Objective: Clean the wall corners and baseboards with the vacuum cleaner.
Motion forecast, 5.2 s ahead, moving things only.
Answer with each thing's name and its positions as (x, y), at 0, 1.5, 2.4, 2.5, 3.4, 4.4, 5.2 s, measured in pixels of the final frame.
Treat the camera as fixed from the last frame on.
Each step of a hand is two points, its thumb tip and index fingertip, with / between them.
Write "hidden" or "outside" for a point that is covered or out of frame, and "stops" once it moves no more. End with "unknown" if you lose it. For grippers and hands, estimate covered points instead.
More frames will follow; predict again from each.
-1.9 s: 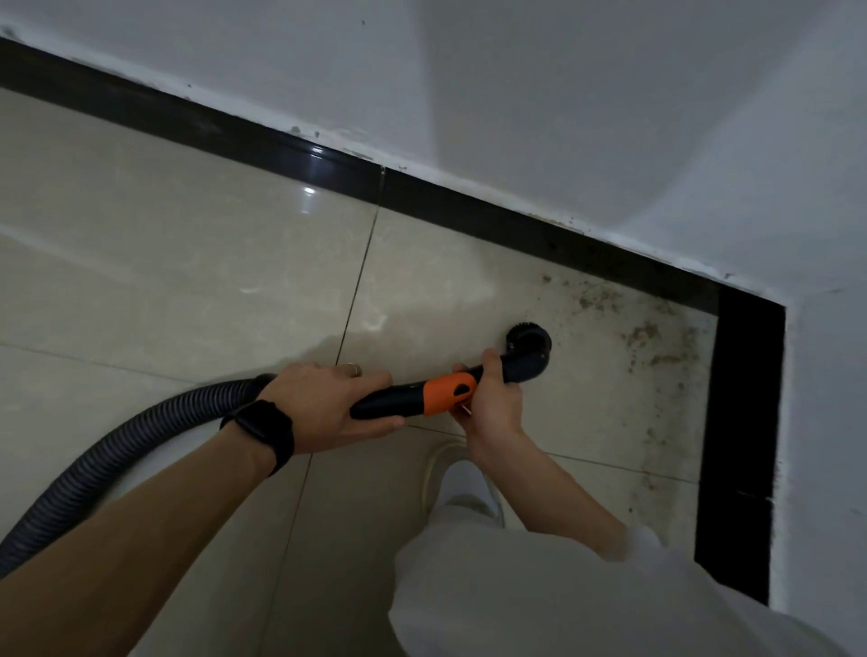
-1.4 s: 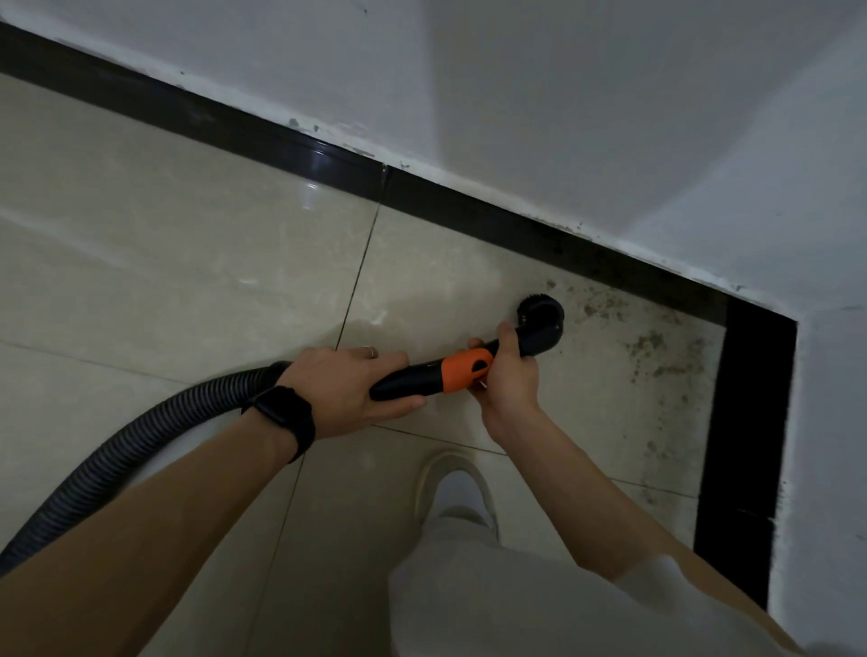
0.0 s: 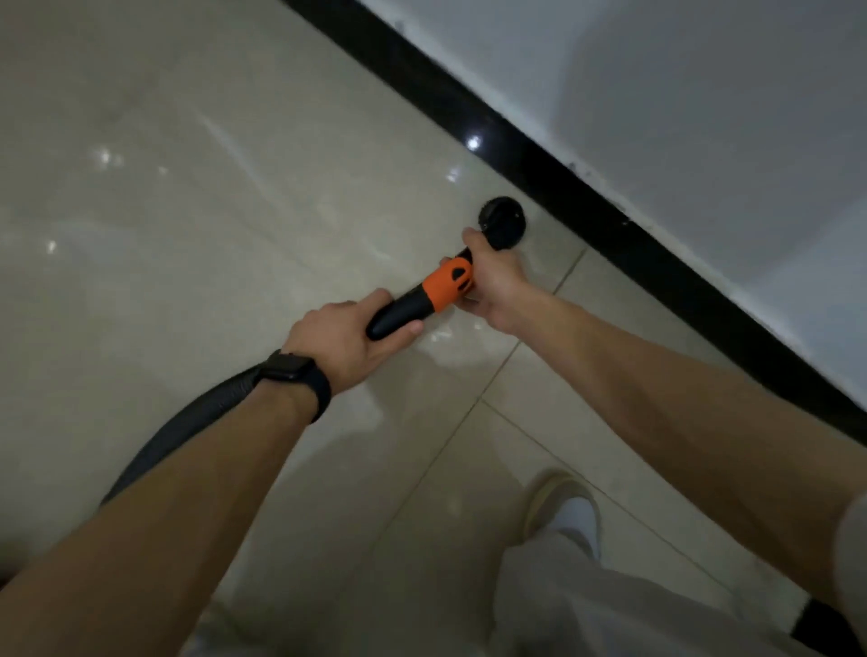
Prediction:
black vacuum hose with orange collar and brush nozzle: (446, 284) hidden hidden hidden (650, 436) (645, 421) (643, 373)

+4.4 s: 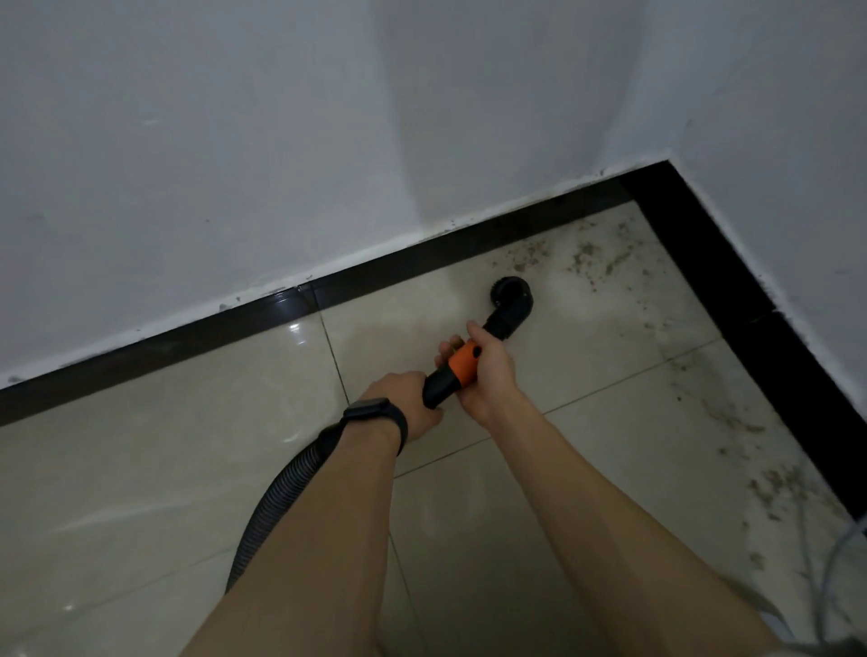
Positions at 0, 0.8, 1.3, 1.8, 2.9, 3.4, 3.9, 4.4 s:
black vacuum hose with orange collar and brush nozzle: (462, 364) (423, 343) (497, 392) (499, 367) (470, 325) (471, 386) (522, 360) (510, 340)
left hand: (437, 409)/(426, 401) (409, 387)/(399, 380) (482, 428)/(466, 405) (486, 402)/(469, 376) (461, 364)/(441, 347) (460, 428)/(440, 397) (512, 399)/(491, 373) (500, 378)/(479, 355)
right hand: (461, 325)/(458, 333) (419, 315)/(424, 319) (502, 364)/(511, 366) (497, 341)/(503, 342) (466, 306)/(472, 305) (479, 358)/(485, 362) (525, 336)/(535, 340) (510, 315)/(516, 316)

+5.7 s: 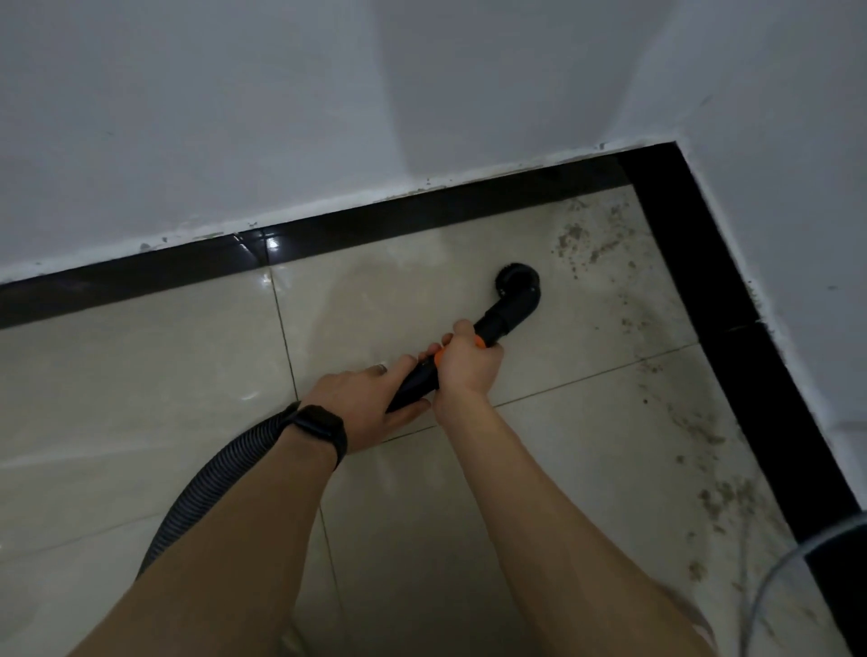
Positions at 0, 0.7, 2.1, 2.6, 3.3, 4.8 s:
black vacuum hose with orange collar and brush nozzle: (442, 358) (520, 385) (529, 272) (555, 248) (566, 247) (461, 282)
left hand: (427, 400)/(411, 368) (497, 421)/(487, 383) (520, 303)/(503, 280) (541, 277)/(530, 252) (543, 269)/(533, 246) (426, 315)/(417, 305)
right hand: (455, 328)/(461, 332) (527, 358)/(533, 360) (539, 228)/(519, 254) (567, 209)/(559, 232) (582, 209)/(560, 236) (469, 246)/(457, 265)

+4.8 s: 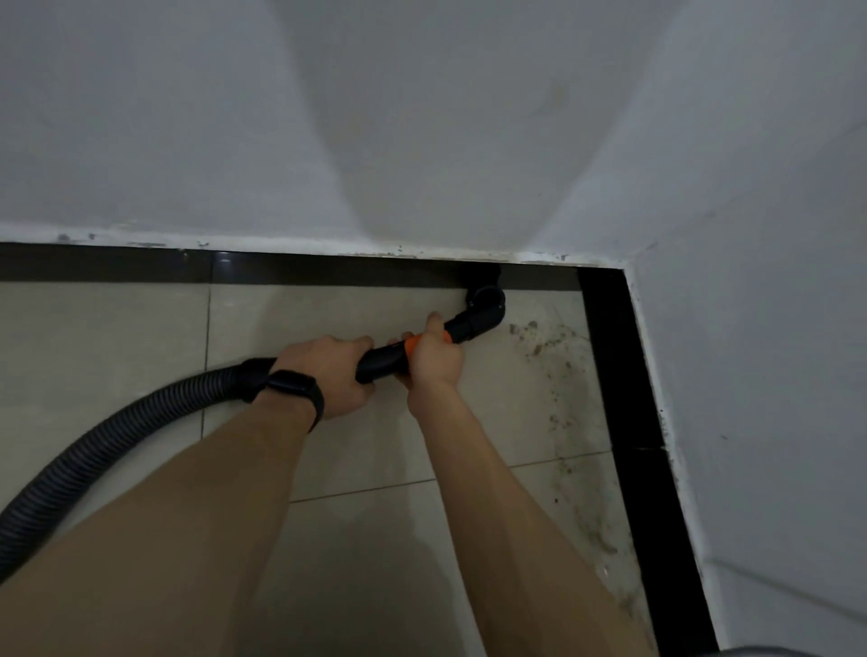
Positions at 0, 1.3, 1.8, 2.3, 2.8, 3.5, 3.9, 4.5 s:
black vacuum hose with orange collar and brush nozzle: (412, 351) (475, 369) (515, 365) (527, 341) (518, 343) (420, 353) (408, 379) (472, 383)
left hand: (369, 377)/(363, 365) (423, 376)/(438, 355) (465, 370)/(484, 346) (481, 356)/(492, 334) (474, 360)/(485, 338) (368, 374)/(371, 360) (355, 394)/(360, 379) (417, 392)/(427, 375)
right hand: (428, 317)/(412, 333) (488, 347)/(473, 355) (524, 344)/(508, 350) (530, 321)/(517, 330) (520, 316)/(510, 326) (436, 323)/(424, 333) (426, 349)/(418, 359) (483, 357)/(476, 364)

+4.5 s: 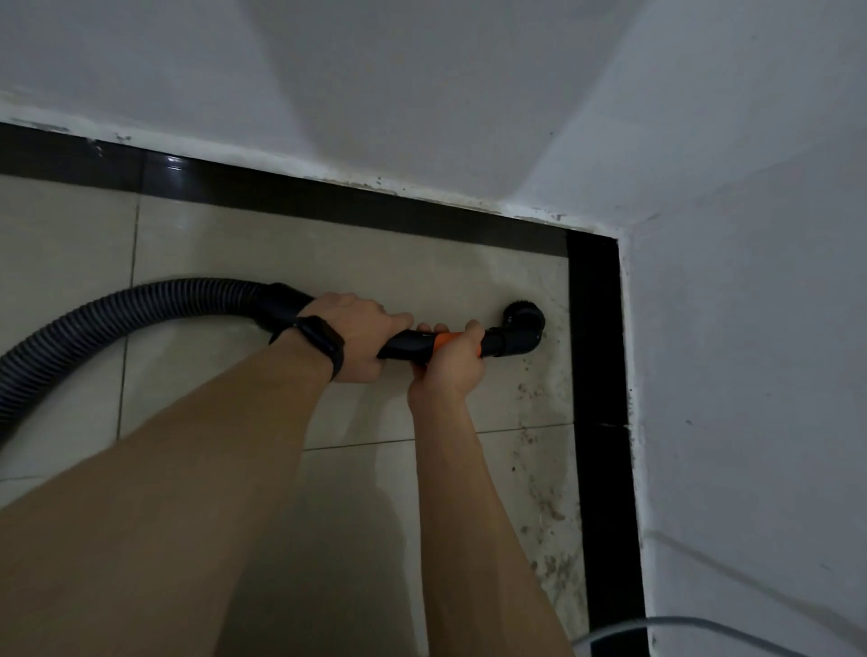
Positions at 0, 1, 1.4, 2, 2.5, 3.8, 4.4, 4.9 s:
black vacuum hose with orange collar and brush nozzle: (443, 345) (505, 308) (504, 289) (482, 336) (396, 354) (441, 367) (486, 364) (497, 319)
left hand: (382, 349)/(395, 333) (455, 327)/(462, 310) (457, 307)/(459, 302) (427, 351)/(430, 346) (343, 369)/(346, 356) (387, 370)/(397, 358) (435, 376)/(446, 368) (449, 350)/(450, 337)
right hand: (459, 318)/(450, 325) (515, 288)/(501, 296) (518, 270)/(507, 282) (496, 312)/(479, 321) (426, 331)/(414, 340) (472, 346)/(459, 353) (512, 347)/(492, 353) (520, 295)/(510, 311)

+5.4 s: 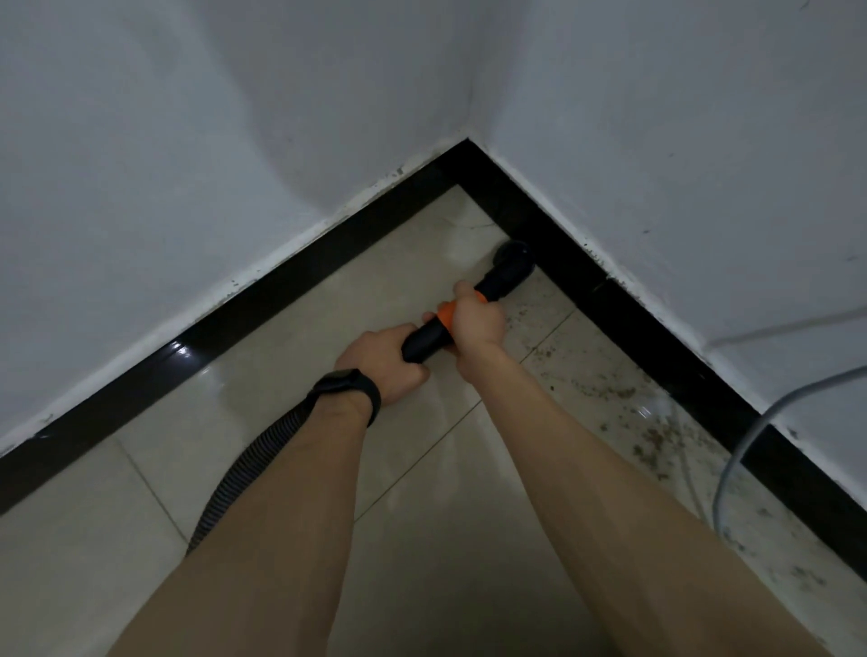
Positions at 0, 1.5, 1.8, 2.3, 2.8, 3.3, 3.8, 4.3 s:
black vacuum hose with orange collar and brush nozzle: (448, 318) (423, 379) (445, 366) (473, 356) (465, 337) (441, 313) (414, 366) (384, 440)
left hand: (416, 372)/(416, 363) (380, 412)/(379, 393) (398, 399)/(401, 381) (425, 388)/(430, 368) (421, 378)/(421, 370) (403, 357)/(405, 346) (376, 416)/(375, 403) (341, 474)/(341, 452)
right hand: (452, 291)/(455, 298) (427, 348)/(431, 354) (447, 336)/(448, 341) (471, 329)/(472, 333) (474, 310)/(468, 318) (448, 285)/(448, 292) (420, 335)/(421, 341) (399, 404)/(401, 410)

